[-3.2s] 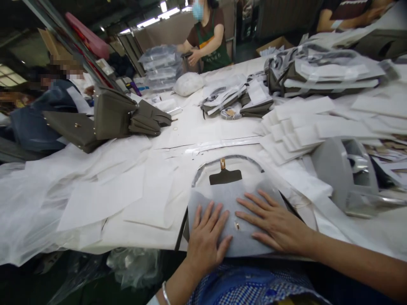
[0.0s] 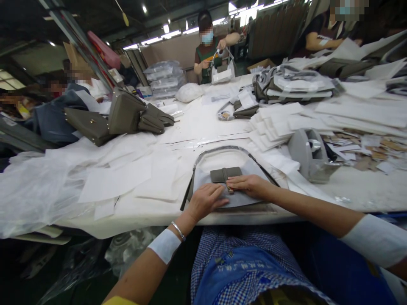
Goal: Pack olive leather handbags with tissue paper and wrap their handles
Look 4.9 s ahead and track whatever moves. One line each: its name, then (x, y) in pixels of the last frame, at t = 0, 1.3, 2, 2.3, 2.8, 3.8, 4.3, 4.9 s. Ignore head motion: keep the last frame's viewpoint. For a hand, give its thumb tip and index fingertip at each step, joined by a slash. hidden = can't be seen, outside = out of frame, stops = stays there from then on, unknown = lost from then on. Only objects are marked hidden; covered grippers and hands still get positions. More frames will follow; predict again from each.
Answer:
translucent tissue paper sheet: (229, 191) (227, 188) (229, 189) (230, 186) (229, 187) (217, 187) (198, 187) (199, 182)
folded white foam pad: hidden hidden hidden (306, 128) (307, 116) (244, 186) (220, 188) (221, 188)
left hand: (228, 201)/(227, 189) (229, 205)/(237, 195) (222, 202)/(236, 194) (219, 200)/(235, 195) (218, 199)/(234, 194) (224, 205)/(234, 194) (224, 205)/(234, 194) (227, 206)/(234, 197)
right hand: (237, 188)/(226, 188) (255, 198)/(243, 191) (288, 164)/(280, 157) (292, 132)/(299, 119) (301, 109)/(304, 109) (259, 195)/(250, 185) (240, 188)/(225, 184) (231, 201)/(219, 186)

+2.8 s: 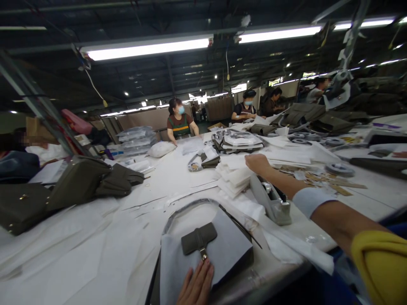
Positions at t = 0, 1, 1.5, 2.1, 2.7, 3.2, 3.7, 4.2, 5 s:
translucent tissue paper sheet: (206, 258) (191, 264) (167, 273) (168, 263) (169, 268) (168, 267) (175, 265) (174, 260) (178, 249)
folded white foam pad: (251, 166) (220, 253) (194, 266) (195, 265) (202, 260) (203, 257) (204, 260) (202, 261) (205, 257)
left hand: (195, 285)/(213, 269) (203, 294)/(212, 269) (203, 294)/(212, 270) (207, 294)/(213, 273) (220, 278)/(208, 246) (211, 277)/(212, 249) (207, 277)/(214, 250) (209, 278)/(215, 251) (204, 277)/(214, 252)
right hand: (245, 161)/(247, 161) (238, 262)/(226, 250) (215, 259)/(197, 258) (210, 283)/(193, 262) (212, 278)/(203, 261) (241, 276)/(237, 278) (333, 280)/(324, 269) outside outside

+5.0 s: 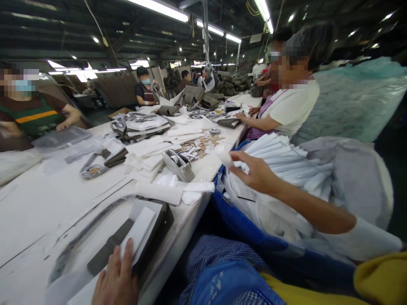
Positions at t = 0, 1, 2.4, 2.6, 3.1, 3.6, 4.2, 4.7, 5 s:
olive leather handbag: (116, 252) (116, 256) (117, 257) (99, 269) (80, 276) (76, 278) (77, 281) (75, 282) (73, 282)
translucent tissue paper sheet: (70, 284) outside outside outside outside outside outside outside outside
folded white foam pad: (121, 257) (118, 254) (120, 258) (102, 274) (59, 303) (62, 296) (67, 294) (64, 294) (56, 301)
white foam roll: (231, 163) (148, 226) hidden hidden (112, 248) (115, 245) (120, 243) (119, 242) (114, 244)
long white foam strip: (184, 187) (184, 187) (184, 187) (184, 187) (184, 187) (170, 191) (186, 188) (192, 188) (192, 188)
clear plastic wrapping strip: hidden hidden hidden hidden hidden hidden hidden (173, 190) (163, 211)
left hand: (128, 272)/(129, 243) (137, 267)/(125, 242) (140, 260)/(138, 236) (128, 270)/(123, 247) (99, 289)/(67, 279) (97, 290)/(71, 277) (100, 287)/(78, 271) (99, 289)/(74, 274) (95, 291)/(65, 277)
right hand: (231, 168)/(227, 158) (155, 241)/(148, 243) (163, 226)/(160, 222) (152, 236)/(146, 225) (147, 226)/(138, 217) (160, 188)/(157, 184) (171, 171)/(168, 171) (165, 184)/(167, 186) (145, 199)/(146, 201)

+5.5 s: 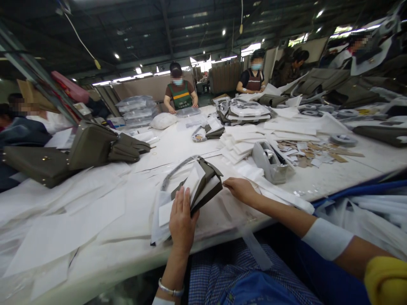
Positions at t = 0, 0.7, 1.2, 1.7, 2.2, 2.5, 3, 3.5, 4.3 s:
folded white foam pad: (181, 198) (178, 198) (178, 199) (178, 197) (177, 197) (177, 197) (176, 197) (176, 196) (172, 196)
white foam roll: (207, 189) (203, 188) (203, 187) (202, 189) (202, 189) (201, 189) (199, 190) (199, 190) (194, 189)
clear plastic wrapping strip: (240, 224) (230, 207) (227, 215) (226, 212) (224, 210) (224, 211) (223, 210) (224, 206) (224, 202)
left hand: (194, 207)/(188, 189) (191, 206)/(183, 188) (192, 205)/(184, 188) (192, 205)/(182, 188) (191, 205)/(183, 188) (190, 205)/(181, 188) (190, 205)/(180, 188) (188, 205)/(178, 188) (186, 203)/(173, 187)
right hand: (226, 186)/(222, 186) (217, 170)/(211, 167) (217, 201)/(215, 187) unknown

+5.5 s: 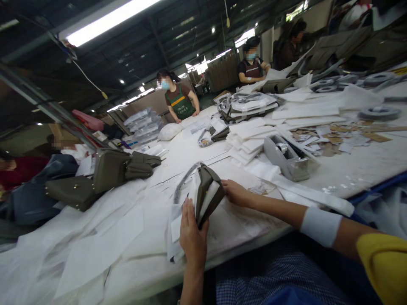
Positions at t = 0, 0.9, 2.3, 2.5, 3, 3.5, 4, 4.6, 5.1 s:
olive leather handbag: (197, 203) (202, 217) stops
translucent tissue paper sheet: (172, 234) (177, 240) stops
folded white foam pad: (185, 212) (204, 222) (209, 218) (208, 218) (205, 221) (207, 219) (206, 221) (207, 218) (207, 218)
clear plastic wrapping strip: (240, 216) (249, 232) (245, 223) (244, 228) (243, 227) (243, 220) (242, 213) (251, 228) (252, 224)
left hand: (201, 217)/(188, 201) (217, 227)/(222, 210) (229, 228)/(222, 210) (229, 228)/(221, 209) (227, 229)/(220, 208) (230, 225)/(230, 208) stops
right hand: (223, 193)/(215, 193) (233, 220)/(221, 209) (201, 185)/(199, 175) (205, 185)/(198, 167) (233, 205)/(222, 210) unknown

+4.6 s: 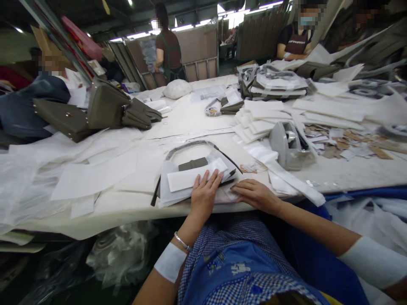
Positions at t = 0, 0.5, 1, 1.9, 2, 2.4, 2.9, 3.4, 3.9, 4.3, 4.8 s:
clear plastic wrapping strip: (232, 193) (234, 191) (232, 194) (229, 195) (230, 196) (233, 201) (226, 178) (223, 173) (221, 171) (221, 169) (220, 168)
right hand: (238, 199)/(230, 190) (242, 187)/(231, 183) (236, 207)/(227, 190) (235, 197)/(230, 199) (237, 199)/(231, 202) (242, 202)/(235, 205) (229, 175)/(226, 177) (218, 167)/(219, 169) (217, 168)/(218, 168) (288, 143)/(286, 140) (294, 130)/(293, 134)

